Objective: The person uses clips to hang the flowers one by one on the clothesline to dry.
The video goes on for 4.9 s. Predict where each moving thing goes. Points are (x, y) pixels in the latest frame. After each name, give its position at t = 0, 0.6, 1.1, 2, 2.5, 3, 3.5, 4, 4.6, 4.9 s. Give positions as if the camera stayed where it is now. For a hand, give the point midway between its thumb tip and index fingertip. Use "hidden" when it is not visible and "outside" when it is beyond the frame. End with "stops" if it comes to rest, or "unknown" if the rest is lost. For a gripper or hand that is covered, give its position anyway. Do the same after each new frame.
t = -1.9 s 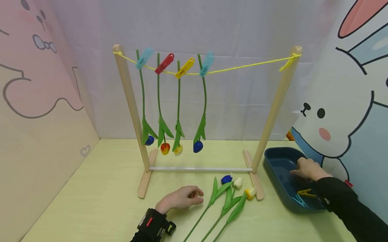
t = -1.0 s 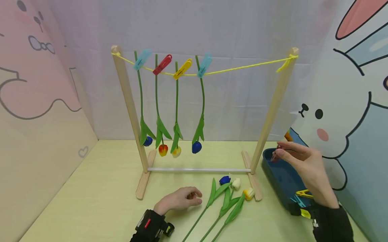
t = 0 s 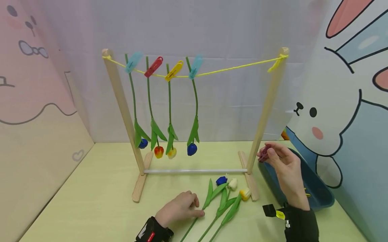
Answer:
blue tulip: (204, 207) (204, 207) (202, 205) (199, 200) (199, 194) (199, 187) (197, 175) (194, 173) (188, 166) (187, 166)
left hand: (200, 212) (197, 216) (196, 214) (195, 207) (196, 201) (195, 193) (189, 179) (188, 176) (184, 172) (182, 170)

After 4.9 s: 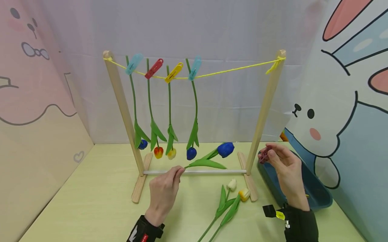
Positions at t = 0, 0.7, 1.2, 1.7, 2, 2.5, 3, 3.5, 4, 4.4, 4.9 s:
maroon clothespin: (264, 155) (264, 155) (264, 156) (264, 155) (265, 154) (263, 152) (262, 147) (263, 139) (260, 122) (259, 100) (246, 78)
blue tulip: (187, 167) (180, 161) (170, 159) (169, 166) (174, 167) (180, 171) (189, 168) (196, 162) (205, 151) (211, 140) (216, 125)
left hand: (182, 171) (171, 162) (160, 159) (158, 160) (165, 159) (175, 163) (186, 161) (196, 155) (204, 147) (210, 134) (215, 119)
right hand: (267, 149) (267, 149) (267, 149) (268, 148) (268, 147) (267, 146) (266, 142) (268, 135) (264, 118) (263, 95) (252, 68)

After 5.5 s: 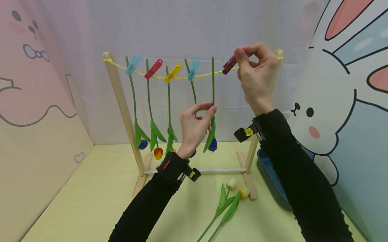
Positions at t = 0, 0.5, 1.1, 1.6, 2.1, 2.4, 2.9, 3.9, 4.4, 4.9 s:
maroon clothespin: (230, 64) (222, 66) (219, 68) stops
left hand: (214, 107) (213, 104) (213, 104) (212, 104) (213, 105) (211, 121) (210, 183) (206, 216) stops
right hand: (236, 51) (227, 51) (223, 54) (220, 56) (221, 55) (233, 70) (259, 128) (297, 183) unknown

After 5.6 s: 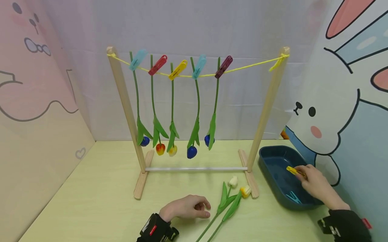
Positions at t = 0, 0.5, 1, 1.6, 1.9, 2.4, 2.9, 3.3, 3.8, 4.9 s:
yellow clothespin: (293, 171) (273, 154) (256, 152) (268, 154) (271, 154) (272, 155) (272, 155) (273, 156) (277, 155) (278, 153)
yellow tulip: (222, 221) (222, 221) (222, 221) (222, 221) (222, 221) (222, 221) (224, 219) (223, 218) (221, 209) (212, 186)
right hand: (295, 172) (276, 155) (261, 150) (273, 146) (276, 145) (277, 145) (277, 145) (277, 145) (282, 146) (285, 143)

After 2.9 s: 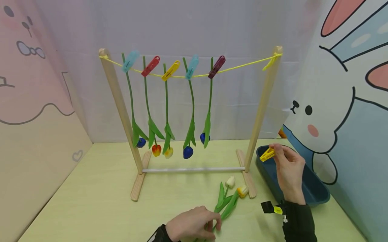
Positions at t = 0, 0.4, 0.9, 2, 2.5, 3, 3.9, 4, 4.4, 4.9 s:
yellow clothespin: (268, 155) (269, 156) (272, 155) (274, 152) (274, 152) (274, 151) (274, 145) (275, 143) (272, 127) (270, 98)
yellow tulip: (221, 220) (220, 218) (218, 210) (208, 186) (204, 181) (200, 175) (201, 172) (201, 170) (207, 160) (218, 148)
left hand: (217, 236) (216, 233) (216, 223) (210, 194) (204, 185) (199, 179) (202, 169) (203, 166) (210, 155) (221, 142)
right hand: (272, 145) (273, 144) (277, 145) (280, 142) (282, 142) (282, 142) (282, 137) (282, 134) (280, 117) (277, 86)

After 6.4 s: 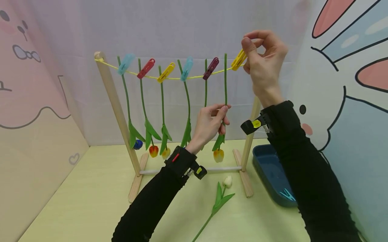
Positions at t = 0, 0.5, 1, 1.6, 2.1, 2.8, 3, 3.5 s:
yellow clothespin: (239, 60) (235, 61) (232, 63) (231, 66) (230, 67) (234, 63) stops
left hand: (229, 108) (230, 104) (230, 103) (230, 104) (230, 103) (222, 119) (220, 137) (215, 167)
right hand: (243, 38) (238, 38) (235, 41) (232, 45) (232, 48) (242, 52) (252, 67) (269, 101)

